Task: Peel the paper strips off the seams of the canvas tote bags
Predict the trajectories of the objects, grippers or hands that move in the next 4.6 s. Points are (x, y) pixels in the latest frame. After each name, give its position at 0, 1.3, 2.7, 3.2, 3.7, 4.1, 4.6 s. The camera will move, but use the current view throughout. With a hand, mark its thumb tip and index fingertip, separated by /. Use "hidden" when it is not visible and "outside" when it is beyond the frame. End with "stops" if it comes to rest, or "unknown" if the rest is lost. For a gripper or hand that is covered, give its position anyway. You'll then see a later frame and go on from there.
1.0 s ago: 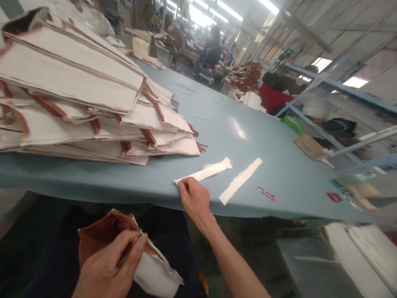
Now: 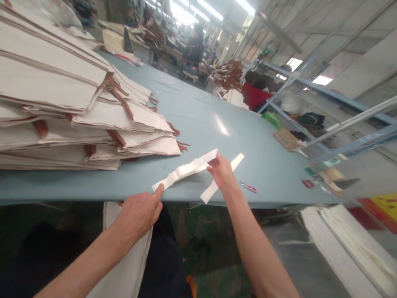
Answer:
canvas tote bag with brown lining: (124, 261) (124, 261) outside outside outside outside outside
white strips: (186, 171) (173, 188) stops
left hand: (153, 199)/(159, 188) (143, 217)/(144, 196) outside outside outside outside outside
right hand: (211, 148)/(208, 151) (153, 193)/(180, 208) outside outside outside outside outside

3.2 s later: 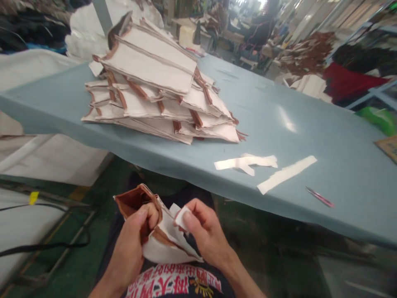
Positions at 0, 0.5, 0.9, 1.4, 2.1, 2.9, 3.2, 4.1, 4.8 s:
canvas tote bag with brown lining: (156, 228) (147, 229) (150, 228) (154, 226) (153, 227) (147, 222) (147, 220) (150, 222) (151, 233)
white strip: (181, 217) (171, 225) (173, 226) (174, 224) (171, 223) (175, 225) (176, 225) (171, 236) (165, 242)
left hand: (154, 204)/(148, 228) (154, 235)/(147, 251) (159, 214)/(156, 230) (164, 210)/(169, 223) (162, 209)/(166, 230) (165, 221)/(168, 227) (168, 221)/(168, 230) (161, 224)/(165, 239) (165, 224)/(158, 241)
right hand: (179, 211)/(180, 225) (167, 218)/(170, 232) (174, 216)/(174, 235) (177, 214)/(175, 226) (174, 214)/(171, 222) (174, 213)/(170, 221) (174, 214)/(170, 222) (167, 218)/(173, 228) (156, 221)/(162, 232)

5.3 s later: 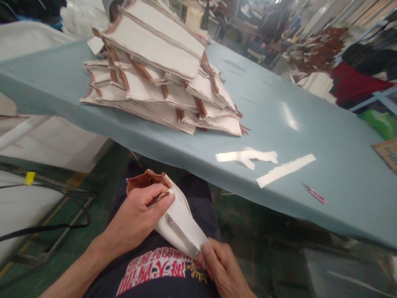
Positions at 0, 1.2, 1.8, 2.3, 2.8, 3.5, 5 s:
canvas tote bag with brown lining: (167, 215) (162, 227) (162, 231) (163, 234) (163, 233) stops
white strip: (183, 236) (176, 261) (169, 250) (174, 253) (172, 252) (166, 252) (165, 255)
left hand: (173, 195)/(171, 211) (161, 206)/(149, 233) (165, 206)/(149, 220) (170, 213)/(147, 231) (169, 208)/(164, 224) (151, 228)/(173, 220) (158, 225)/(139, 241)
right hand: (200, 243)/(196, 266) (142, 249)/(181, 216) (147, 237)/(185, 217) (150, 244)/(195, 232) (166, 224)/(192, 220) (146, 237)/(181, 229) (165, 232)/(171, 242)

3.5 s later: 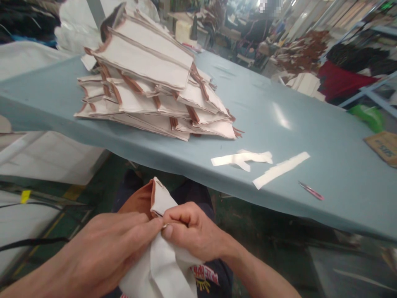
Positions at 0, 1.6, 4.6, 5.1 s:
canvas tote bag with brown lining: (158, 244) (158, 243) (163, 246) (197, 265)
left hand: (148, 241)/(170, 231) (155, 237)/(137, 255) (149, 216)/(143, 221) (184, 226)/(188, 234)
right hand: (142, 251)/(179, 240) (162, 244)/(170, 253) (195, 240)/(198, 232) (193, 240)/(210, 234)

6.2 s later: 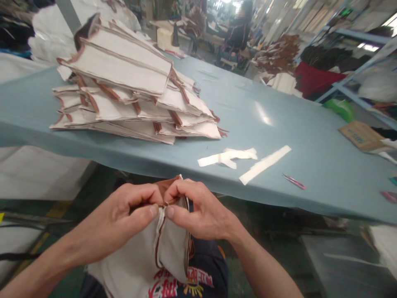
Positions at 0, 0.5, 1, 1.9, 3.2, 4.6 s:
canvas tote bag with brown lining: (149, 247) (145, 251) (144, 252) (145, 252) (140, 253) (142, 246)
left hand: (160, 206)/(144, 222) (155, 217)/(137, 225) (159, 213)/(143, 229) (158, 207)/(141, 228) (158, 214)/(134, 232) (160, 209)/(147, 224)
right hand: (164, 212)/(170, 210) (163, 211)/(175, 216) (162, 214)/(170, 217) (147, 220)/(170, 217) (163, 214)/(162, 216) (168, 203)/(151, 209)

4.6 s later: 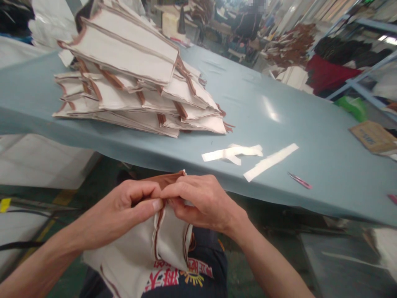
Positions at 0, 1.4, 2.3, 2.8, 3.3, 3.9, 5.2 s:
canvas tote bag with brown lining: (146, 238) (139, 240) (140, 238) (142, 240) (141, 240) (139, 239) (134, 239)
left hand: (164, 201)/(150, 216) (164, 203)/(144, 221) (161, 201)/(151, 220) (159, 205)/(148, 224) (157, 206)/(147, 225) (154, 205)/(146, 221) (147, 203)/(145, 215)
right hand: (172, 196)/(155, 201) (168, 202)/(163, 209) (170, 203)/(169, 209) (169, 208)/(174, 216) (165, 211)/(171, 215) (153, 217)/(172, 215) (154, 209)/(169, 211)

